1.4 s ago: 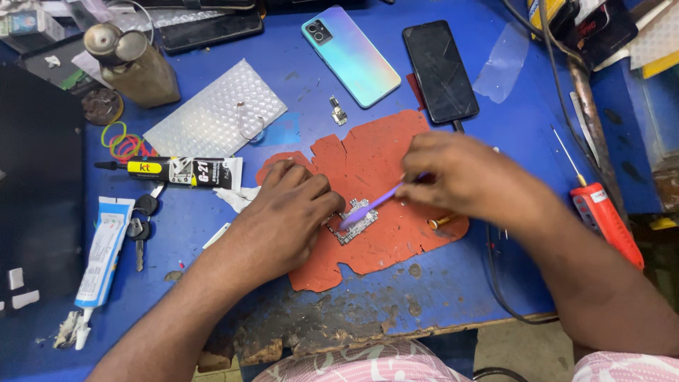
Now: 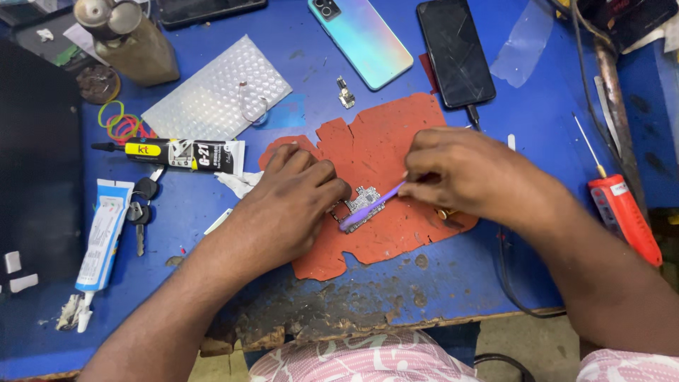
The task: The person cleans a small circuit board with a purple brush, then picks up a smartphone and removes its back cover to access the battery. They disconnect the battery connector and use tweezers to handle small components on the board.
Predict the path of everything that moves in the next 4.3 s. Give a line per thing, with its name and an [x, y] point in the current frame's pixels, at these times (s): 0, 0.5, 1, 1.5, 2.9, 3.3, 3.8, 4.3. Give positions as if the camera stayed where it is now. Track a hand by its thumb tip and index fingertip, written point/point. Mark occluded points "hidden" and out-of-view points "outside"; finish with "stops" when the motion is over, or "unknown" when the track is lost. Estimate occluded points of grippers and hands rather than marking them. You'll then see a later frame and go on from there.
purple toothbrush: [386, 197] [416, 177] [385, 190] [405, 180] [400, 176] [408, 172] [382, 193] [403, 185]
right hand: [409, 199]/[426, 180] [434, 174]/[444, 156] [408, 192]/[420, 175] [423, 180]/[436, 164] [418, 176]/[434, 159] [425, 171]/[437, 153] [404, 196]/[419, 180] [421, 184]/[433, 167]

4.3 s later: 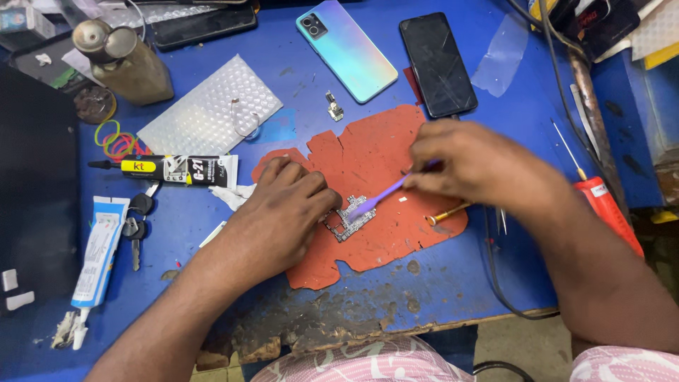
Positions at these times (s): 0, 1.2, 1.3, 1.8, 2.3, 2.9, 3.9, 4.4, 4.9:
purple toothbrush: [393, 189] [376, 209] [387, 199] [354, 144] [369, 139] stops
black smartphone with exposed battery: [438, 66] [438, 66] [438, 66] [438, 66] [438, 66] [431, 60] [341, 102] [330, 127] [345, 145]
black charging cable: [492, 271] [492, 271] [492, 271] [492, 271] [492, 271] [493, 267] [444, 269] [436, 264] [443, 284]
left hand: [312, 222]/[332, 208] [309, 223]/[332, 202] [308, 224]/[331, 206] [310, 225]/[330, 205] [317, 217]/[333, 205] [314, 218]/[331, 201] [358, 178]/[351, 139] [381, 199]/[348, 139] [387, 213]/[354, 145]
right hand: [410, 188]/[421, 171] [398, 211]/[412, 194] [407, 198]/[411, 177] [393, 157]/[375, 144] [466, 70]/[470, 46] [423, 86]/[456, 41] [369, 157]/[376, 100] [360, 180]/[365, 132] [383, 157]/[380, 153]

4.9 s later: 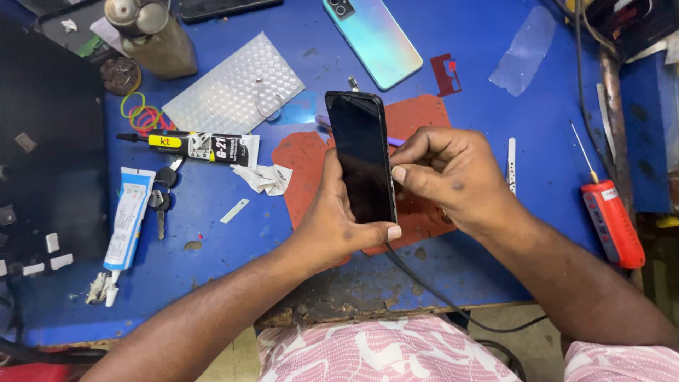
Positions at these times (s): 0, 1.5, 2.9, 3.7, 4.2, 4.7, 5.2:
black smartphone with exposed battery: [362, 162] [364, 152] [309, 130] [360, 218] [344, 208] [347, 226] [345, 229]
black charging cable: [446, 301] [447, 309] [487, 293] [502, 288] stops
left hand: [397, 228]/[369, 154] [374, 215]/[357, 145] [352, 182]/[334, 146] [348, 189]/[353, 169] [344, 184]/[354, 134] [365, 203]/[379, 168] [373, 206]/[384, 173]
right hand: [398, 173]/[396, 167] [400, 181]/[388, 147] [369, 196]/[384, 189] [384, 198]/[365, 129] [377, 207]/[373, 127] [386, 179]/[387, 149] [376, 189]/[369, 171]

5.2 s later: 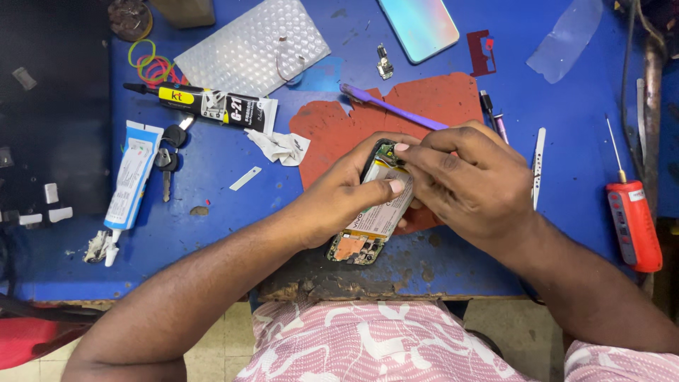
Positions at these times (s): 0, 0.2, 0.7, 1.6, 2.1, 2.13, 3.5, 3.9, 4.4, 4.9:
left hand: [401, 183]/[415, 149] [402, 185]/[416, 153] [405, 187]/[420, 154] [398, 204]/[416, 154] [391, 164]/[419, 153] [382, 154]/[419, 151] [373, 133]/[429, 153] [393, 150]/[419, 153] [386, 178]/[412, 151] [376, 186]/[413, 146]
right hand: [408, 165]/[405, 144] [411, 162]/[408, 144] [407, 177]/[406, 162] [407, 183]/[409, 166] [408, 176]/[410, 160] [408, 178]/[410, 163] [359, 261]/[357, 249] [419, 153]/[429, 132] [411, 173]/[404, 145] [411, 165]/[408, 147]

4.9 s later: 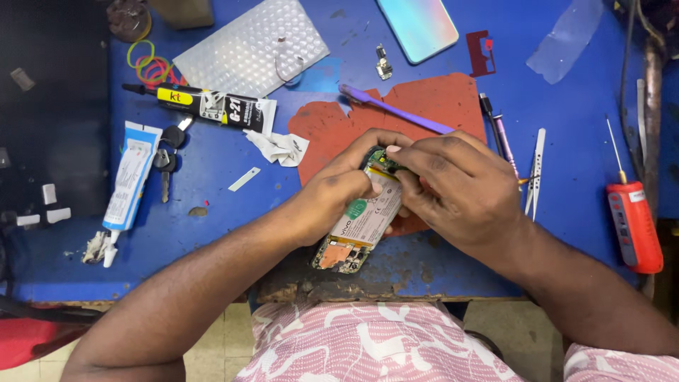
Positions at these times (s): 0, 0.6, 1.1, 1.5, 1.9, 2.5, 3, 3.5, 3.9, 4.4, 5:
left hand: [368, 190]/[406, 148] [369, 194]/[407, 150] [369, 195]/[409, 151] [368, 196]/[409, 154] [371, 196]/[409, 157] [375, 164]/[409, 158] [369, 160]/[407, 150] [371, 154]/[410, 148] [371, 157]/[406, 151] [372, 147]/[408, 139] [370, 134]/[407, 132]
right hand: [403, 168]/[399, 151] [401, 170]/[397, 154] [399, 174]/[396, 154] [398, 177]/[394, 157] [398, 176]/[396, 159] [399, 188]/[392, 152] [401, 180]/[419, 160] [402, 171]/[417, 157] [403, 176]/[411, 160] [400, 169]/[408, 149] [401, 170]/[412, 150]

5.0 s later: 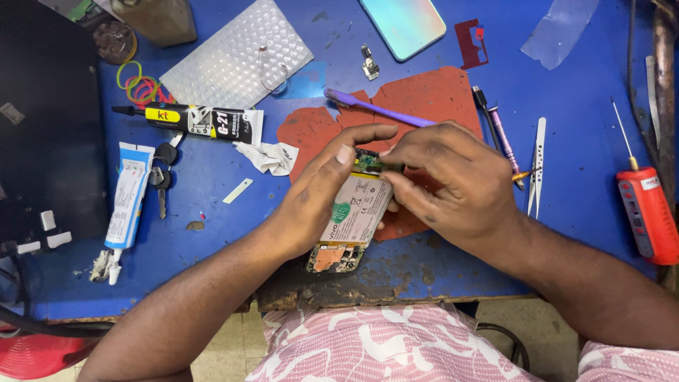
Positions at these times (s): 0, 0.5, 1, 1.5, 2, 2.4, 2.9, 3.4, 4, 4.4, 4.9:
left hand: [346, 143]/[390, 133] [344, 145]/[390, 137] [355, 152]/[396, 141] [369, 157]/[399, 134] [376, 185]/[395, 124] [379, 192]/[396, 123] [359, 155]/[390, 126] [348, 140]/[397, 134] [358, 167]/[396, 140] [357, 171]/[395, 142] [370, 169]/[394, 144]
right hand: [385, 175]/[393, 154] [387, 178]/[389, 161] [396, 171]/[391, 165] [394, 173]/[388, 173] [396, 191]/[396, 177] [392, 194]/[398, 184] [450, 117]/[437, 98] [385, 179]/[378, 156] [381, 190]/[372, 162] [380, 195]/[374, 165] [384, 185]/[394, 170]

